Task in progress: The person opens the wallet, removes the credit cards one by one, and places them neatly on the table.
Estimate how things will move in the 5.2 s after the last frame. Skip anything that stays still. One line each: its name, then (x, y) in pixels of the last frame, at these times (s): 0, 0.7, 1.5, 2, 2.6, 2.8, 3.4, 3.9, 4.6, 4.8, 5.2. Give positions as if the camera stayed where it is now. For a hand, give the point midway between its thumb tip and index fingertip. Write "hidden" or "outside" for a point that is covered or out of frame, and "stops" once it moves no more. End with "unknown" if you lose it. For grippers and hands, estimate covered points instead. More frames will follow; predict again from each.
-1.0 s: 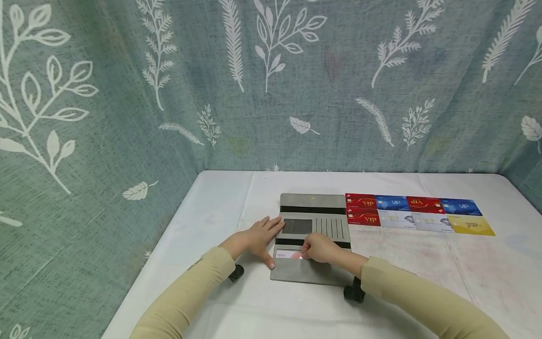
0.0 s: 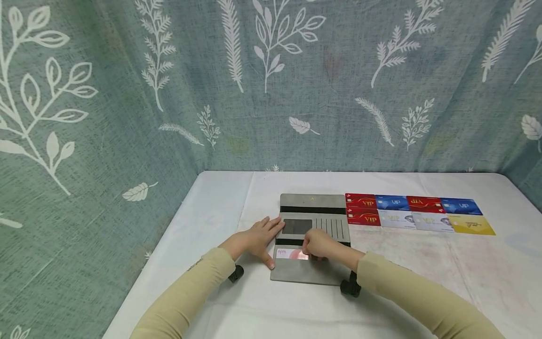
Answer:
white card with red circles: (292, 253) (294, 251) (294, 251) (294, 247) (299, 243) (302, 239) (318, 238) (335, 238) (358, 237) (363, 237) (369, 236)
right hand: (294, 251) (294, 245) (295, 250) (296, 243) (300, 235) (303, 233) (319, 230) (335, 231) (358, 232) (363, 231) (370, 229)

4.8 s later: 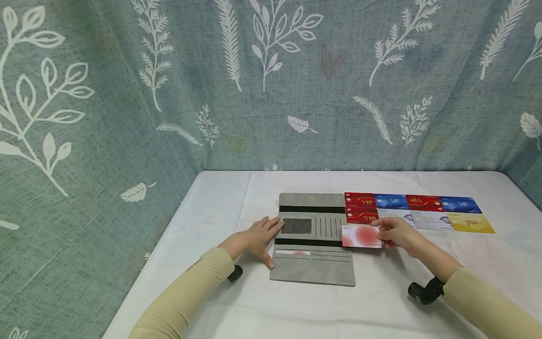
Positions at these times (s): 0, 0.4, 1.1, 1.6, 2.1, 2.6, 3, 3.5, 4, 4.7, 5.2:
right hand: (362, 230) (369, 228) (367, 229) (365, 232) (361, 236) (363, 236) (363, 236) (363, 236) (363, 235) (363, 232) (350, 229)

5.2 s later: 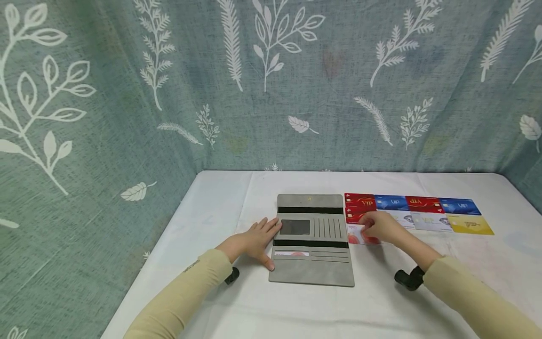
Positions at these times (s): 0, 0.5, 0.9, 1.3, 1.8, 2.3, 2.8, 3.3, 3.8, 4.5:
right hand: (350, 230) (331, 231) (312, 240) (300, 249) (293, 253) (290, 255) (290, 253) (291, 249) (290, 247) (291, 243)

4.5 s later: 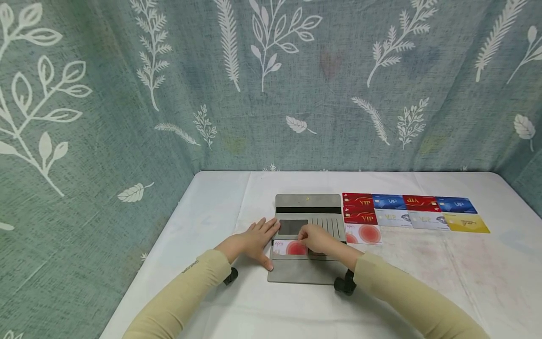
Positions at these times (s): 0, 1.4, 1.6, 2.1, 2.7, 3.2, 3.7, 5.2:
white card with red circles: (290, 248) (290, 245) (290, 245) (296, 237) (312, 229) (332, 225) (352, 224) (400, 227)
right hand: (289, 243) (291, 242) (290, 242) (296, 232) (314, 223) (337, 218) (356, 219) (404, 221)

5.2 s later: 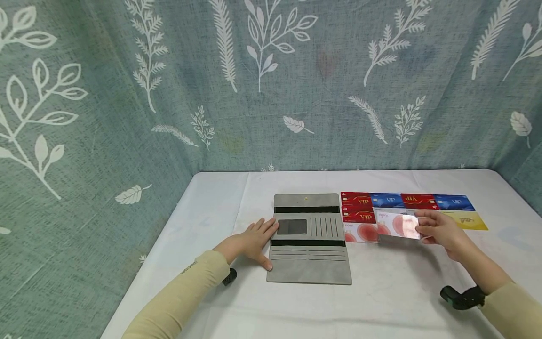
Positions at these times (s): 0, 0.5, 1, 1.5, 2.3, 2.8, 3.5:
right hand: (402, 220) (408, 226) (405, 227) (398, 231) (391, 236) (392, 239) unknown

